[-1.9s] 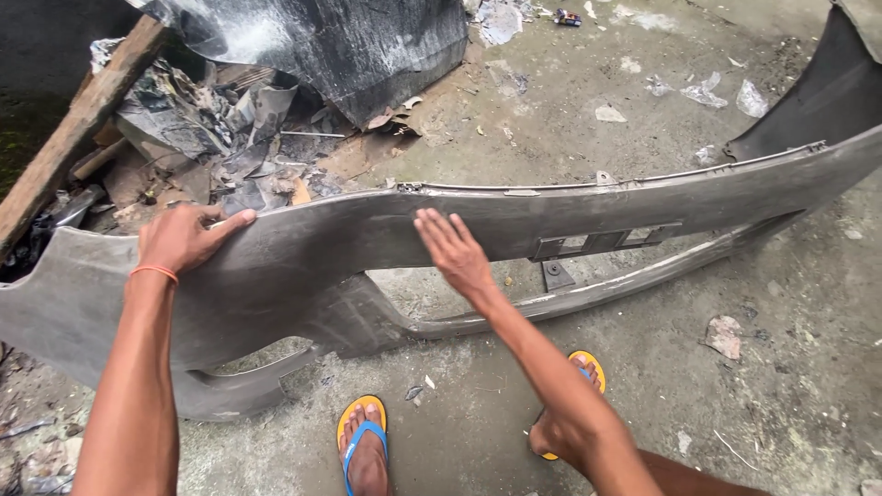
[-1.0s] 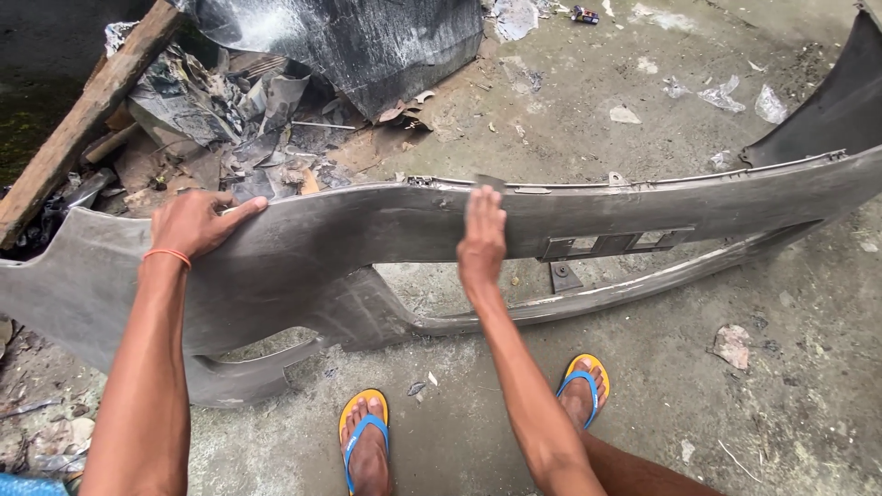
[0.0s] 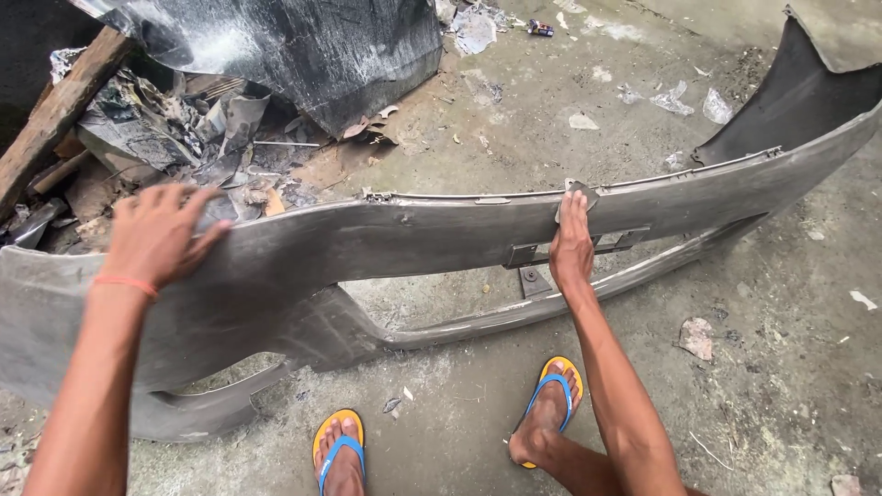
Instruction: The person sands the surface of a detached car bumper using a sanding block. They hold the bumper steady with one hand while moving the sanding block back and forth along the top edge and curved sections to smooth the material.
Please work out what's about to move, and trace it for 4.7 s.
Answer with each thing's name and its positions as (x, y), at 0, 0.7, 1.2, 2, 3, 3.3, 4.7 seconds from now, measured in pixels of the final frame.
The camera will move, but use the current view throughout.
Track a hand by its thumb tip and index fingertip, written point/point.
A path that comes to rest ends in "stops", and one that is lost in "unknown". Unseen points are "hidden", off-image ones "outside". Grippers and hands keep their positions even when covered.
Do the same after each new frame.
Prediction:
gray car bumper: (503, 227) (493, 250) (446, 257) (443, 246) stops
gray sandpaper piece: (577, 197) (545, 221) (481, 233) (491, 223) (479, 241) (430, 271) (450, 282)
left hand: (232, 224)/(219, 190) (374, 261)/(361, 226) (292, 269)/(273, 241) (302, 258)/(280, 227) (298, 255)/(277, 222) (299, 253)/(276, 217) (295, 259)/(272, 225)
right hand: (575, 235)/(568, 192) (536, 262)/(532, 220) (481, 260)/(467, 230) (493, 256)/(481, 224) (475, 263)/(478, 226) (434, 298)/(414, 270) (451, 277)/(462, 283)

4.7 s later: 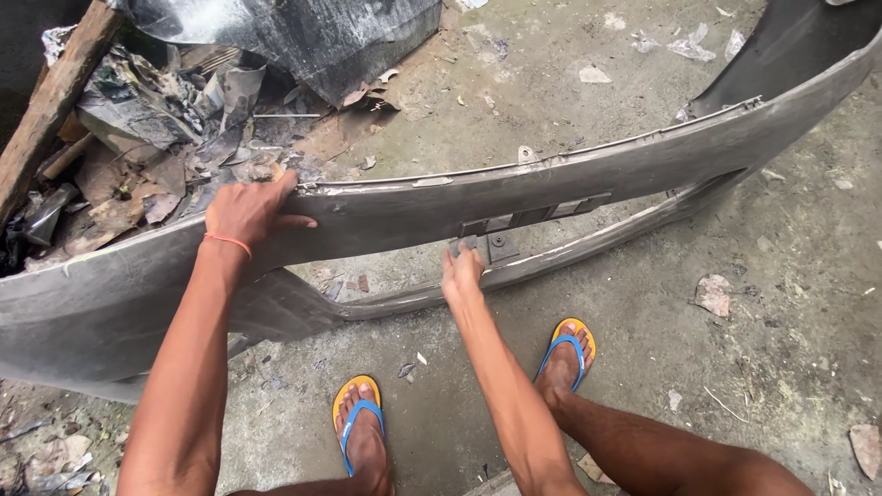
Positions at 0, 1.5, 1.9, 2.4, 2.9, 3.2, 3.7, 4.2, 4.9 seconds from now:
gray car bumper: (452, 205) (454, 214) (463, 223) (460, 214) stops
gray sandpaper piece: (463, 247) (570, 221) (527, 185) (537, 160) (542, 168) (540, 170) (550, 166) (449, 181) (591, 158)
left hand: (306, 228)/(281, 194) (336, 227)/(294, 170) (394, 223)/(370, 203) (400, 191)/(368, 198) (403, 179)/(378, 200) stops
right hand: (464, 241)/(475, 248) (573, 227)/(580, 225) (530, 206)/(521, 173) (547, 200)/(533, 164) (550, 197)/(530, 174) (547, 212)/(536, 169) (565, 204)/(542, 174) (464, 218)/(444, 195) (606, 193)/(581, 163)

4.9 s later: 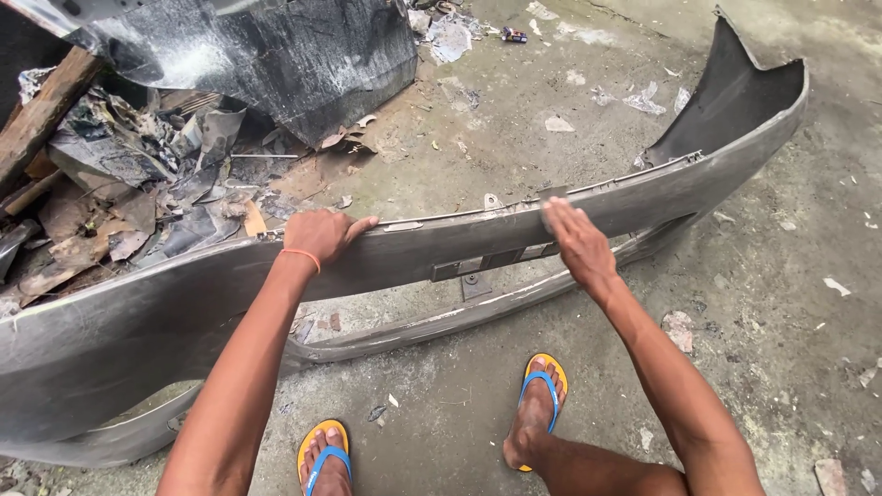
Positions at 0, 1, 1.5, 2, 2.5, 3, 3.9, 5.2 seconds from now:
gray car bumper: (423, 251) (426, 250) (426, 250) (424, 249) (424, 245) (361, 274) (355, 264) (349, 267)
gray sandpaper piece: (553, 201) (548, 201) (554, 200) (622, 187) (498, 207) (440, 233) (446, 244) (538, 201)
left hand: (374, 220)/(349, 243) (374, 222)/(347, 245) (374, 220)/(347, 244) (374, 221)/(348, 243) (377, 216)/(351, 235) (294, 253)/(245, 271) (288, 237)/(266, 258) (291, 237)/(268, 257)
right hand: (567, 233)/(543, 206) (572, 237)/(544, 210) (565, 230)/(551, 210) (618, 215)/(619, 189) (497, 240)/(486, 213) (465, 273)/(431, 242) (455, 276)/(430, 245) (562, 238)/(530, 213)

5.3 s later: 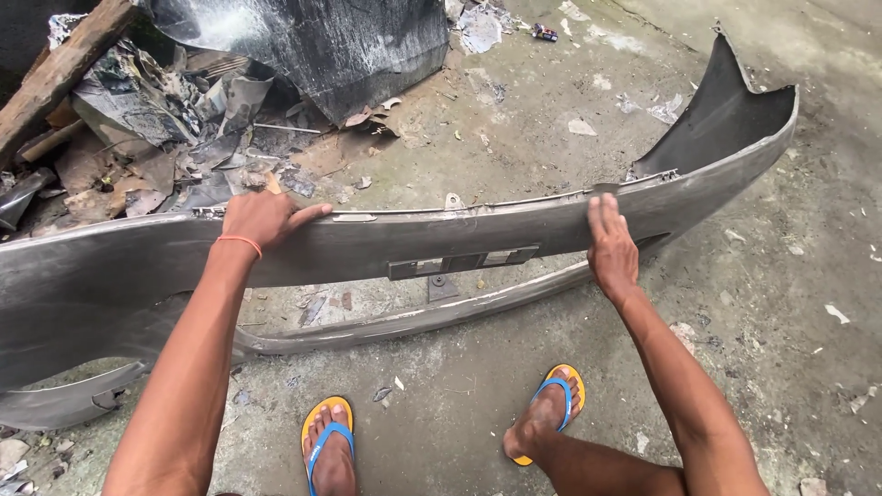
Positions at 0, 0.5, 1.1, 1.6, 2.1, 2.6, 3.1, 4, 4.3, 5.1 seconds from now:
gray sandpaper piece: (604, 194) (540, 253) (520, 274) (503, 291) (514, 259) (464, 270) (422, 305) (468, 241) (432, 217) (574, 199)
right hand: (602, 238)/(592, 199) (533, 256)/(541, 248) (516, 271)/(512, 271) (501, 285)/(503, 279) (502, 264)/(518, 259) (449, 279)/(462, 268) (418, 301)/(427, 293) (459, 256)/(470, 236) (457, 243)/(427, 222) (587, 225)/(577, 199)

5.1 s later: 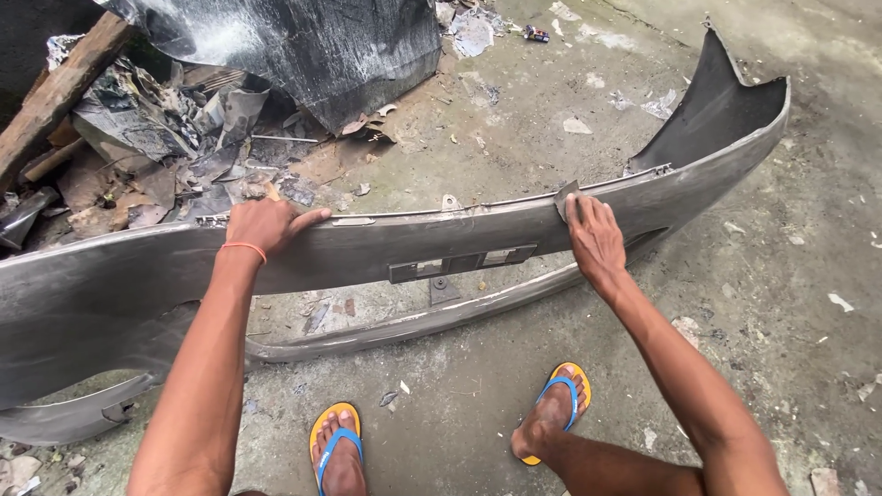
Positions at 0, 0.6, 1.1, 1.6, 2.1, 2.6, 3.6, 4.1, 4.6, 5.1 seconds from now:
gray sandpaper piece: (566, 198) (515, 201) (516, 207) (503, 206) (518, 204) (538, 202) (497, 209) (561, 198) (583, 193) (615, 186)
right hand: (581, 224)/(569, 198) (519, 228)/(512, 213) (522, 232)/(517, 223) (504, 223)/(504, 223) (523, 221)/(519, 220) (539, 216)/(534, 217) (503, 219)/(501, 222) (570, 208)/(563, 207) (588, 205)/(582, 207) (617, 200)/(615, 205)

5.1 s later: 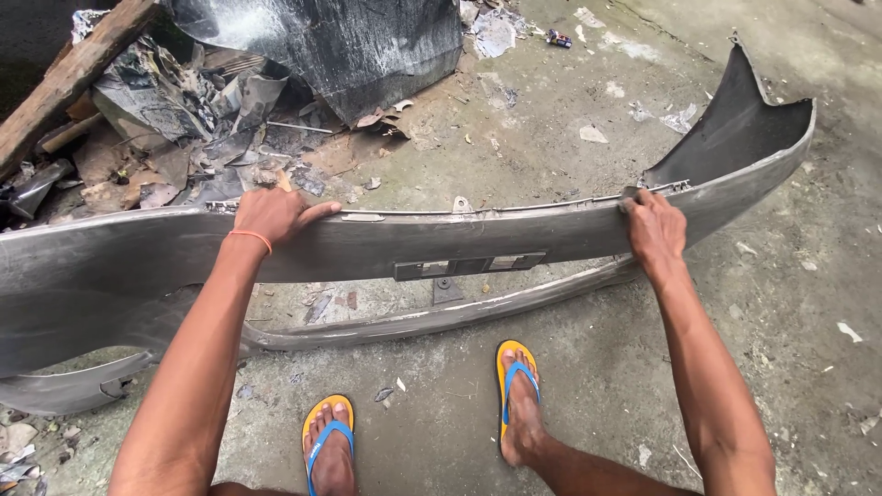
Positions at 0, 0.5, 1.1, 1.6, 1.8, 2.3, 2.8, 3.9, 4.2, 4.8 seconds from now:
gray sandpaper piece: (630, 197) (627, 198) (613, 201) (611, 207) (643, 196) (674, 203) (670, 192) (534, 210) (472, 212) (492, 214)
right hand: (631, 211)/(629, 216) (632, 212)/(624, 212) (614, 214)/(607, 215) (617, 224)/(610, 224) (644, 212)/(634, 208) (681, 220)/(672, 217) (664, 218)/(662, 214) (538, 241)/(517, 213) (469, 246)/(448, 222) (509, 246)/(489, 228)

